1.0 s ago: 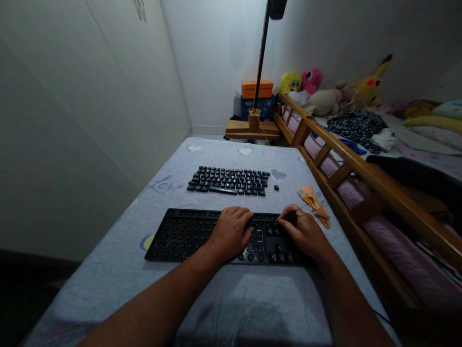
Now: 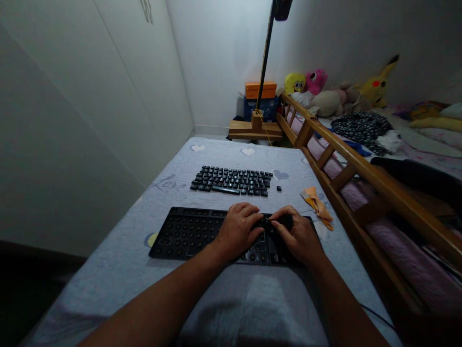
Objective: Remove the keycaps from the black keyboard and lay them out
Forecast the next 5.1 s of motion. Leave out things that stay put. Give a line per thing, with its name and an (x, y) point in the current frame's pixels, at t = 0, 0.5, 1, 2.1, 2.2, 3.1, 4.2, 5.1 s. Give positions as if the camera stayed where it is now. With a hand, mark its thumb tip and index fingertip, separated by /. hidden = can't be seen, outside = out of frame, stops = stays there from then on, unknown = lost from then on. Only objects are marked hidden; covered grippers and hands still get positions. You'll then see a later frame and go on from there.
thin wire keycap puller: (297, 221) hidden hidden hidden hidden hidden (315, 207) (312, 209)
black keycap: (268, 220) (266, 222) (277, 219) (287, 190) stops
left hand: (263, 230)/(265, 219) (262, 227)/(264, 222) (262, 225)/(263, 220) (255, 223)/(255, 213) (255, 224)/(255, 214) (255, 224)/(254, 213) (253, 224)/(255, 213) (266, 221)/(266, 221)
right hand: (275, 220)/(273, 221) (272, 223)/(270, 222) (284, 220)/(275, 222) (289, 192)/(288, 190) (289, 191)/(287, 190) (287, 191)/(283, 188) (310, 199)/(298, 210) (296, 218)/(291, 218)

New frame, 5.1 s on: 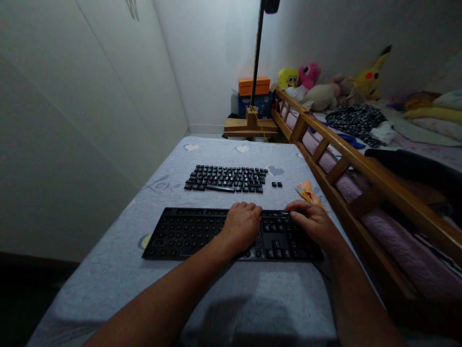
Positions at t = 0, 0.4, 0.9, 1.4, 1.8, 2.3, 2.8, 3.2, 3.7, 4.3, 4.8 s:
thin wire keycap puller: (306, 202) (307, 203) (307, 204) (308, 205) (307, 207) (310, 207) (309, 209) (309, 210) (307, 208) (310, 212) (309, 215)
right hand: (290, 213)/(286, 213) (290, 213)/(288, 214) (289, 213)/(288, 214) (291, 214)/(290, 218) (288, 217)/(285, 219) (293, 217)/(290, 220) (290, 218)/(287, 220) (288, 216)/(287, 219) (291, 219)/(288, 221) (291, 219)/(288, 220) (290, 223)/(286, 224)

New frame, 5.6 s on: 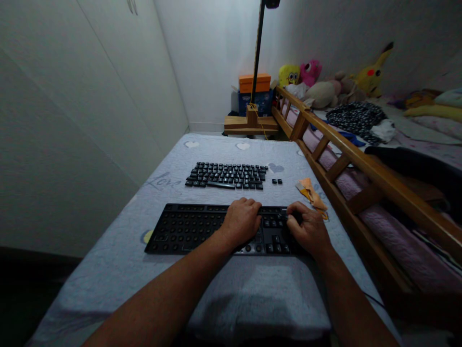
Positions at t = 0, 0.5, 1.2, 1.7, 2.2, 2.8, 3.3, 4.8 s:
black keycap: (281, 218) (281, 218) (281, 218) (281, 218) (281, 218) (281, 218) (281, 218) (272, 211)
right hand: (290, 215)/(288, 217) (291, 214)/(288, 216) (286, 217)/(286, 217) (285, 219)/(284, 217) (286, 217)/(285, 216) (286, 215)/(284, 215) (285, 213)/(285, 214) (278, 211)/(279, 211)

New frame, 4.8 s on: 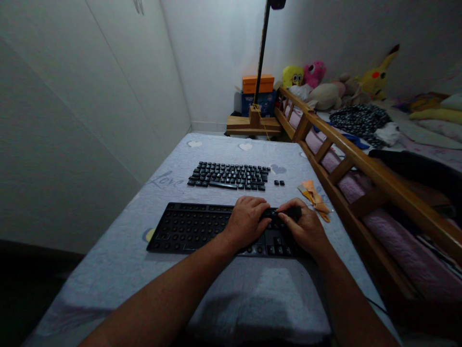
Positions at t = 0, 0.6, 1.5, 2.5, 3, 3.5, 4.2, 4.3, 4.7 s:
black keycap: (274, 213) (271, 215) (279, 213) (283, 202) (290, 177) (288, 181) stops
left hand: (270, 220)/(271, 209) (269, 220)/(270, 215) (270, 219)/(271, 214) (267, 215)/(267, 206) (264, 217)/(263, 212) stops
right hand: (280, 213)/(281, 213) (278, 215)/(278, 214) (283, 212)/(274, 209) (288, 204)/(286, 202) (293, 180)/(292, 179) (291, 184)/(289, 182) stops

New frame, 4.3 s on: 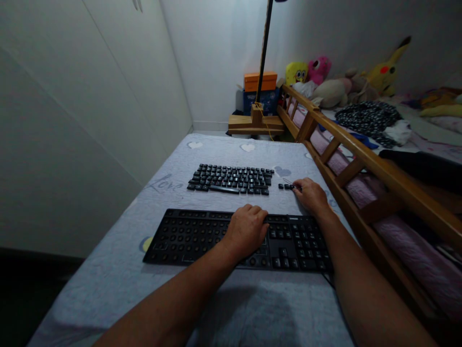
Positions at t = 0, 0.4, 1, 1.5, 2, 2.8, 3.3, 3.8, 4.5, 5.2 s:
thin wire keycap puller: hidden hidden hidden hidden hidden (327, 231) (326, 231) (320, 225) (316, 227) (310, 236)
right hand: (295, 189)/(292, 186) (295, 188)/(292, 185) (295, 188)/(292, 184) (302, 180)/(300, 180) (335, 176)/(315, 188) (296, 224)/(293, 220) (298, 222)/(295, 219) (299, 224)/(297, 223) (298, 230)/(294, 231) (283, 236)/(281, 237)

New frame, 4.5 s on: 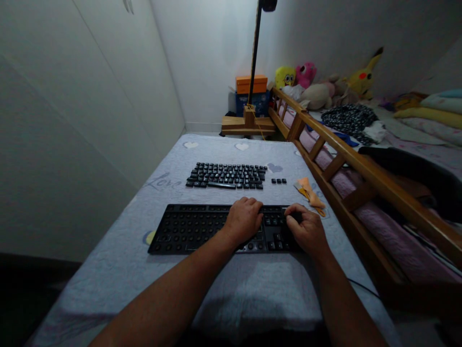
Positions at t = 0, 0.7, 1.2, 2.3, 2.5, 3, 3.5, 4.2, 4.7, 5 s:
thin wire keycap puller: (305, 213) (299, 220) (295, 220) (290, 202) (289, 204) (288, 209) (289, 214) hidden hidden hidden
right hand: (289, 216)/(286, 218) (277, 222)/(275, 224) (276, 223)/(272, 225) (276, 214)/(275, 216) (275, 215)/(275, 218) (272, 219)/(272, 219) (273, 221)/(272, 221) (272, 223)/(270, 225) stops

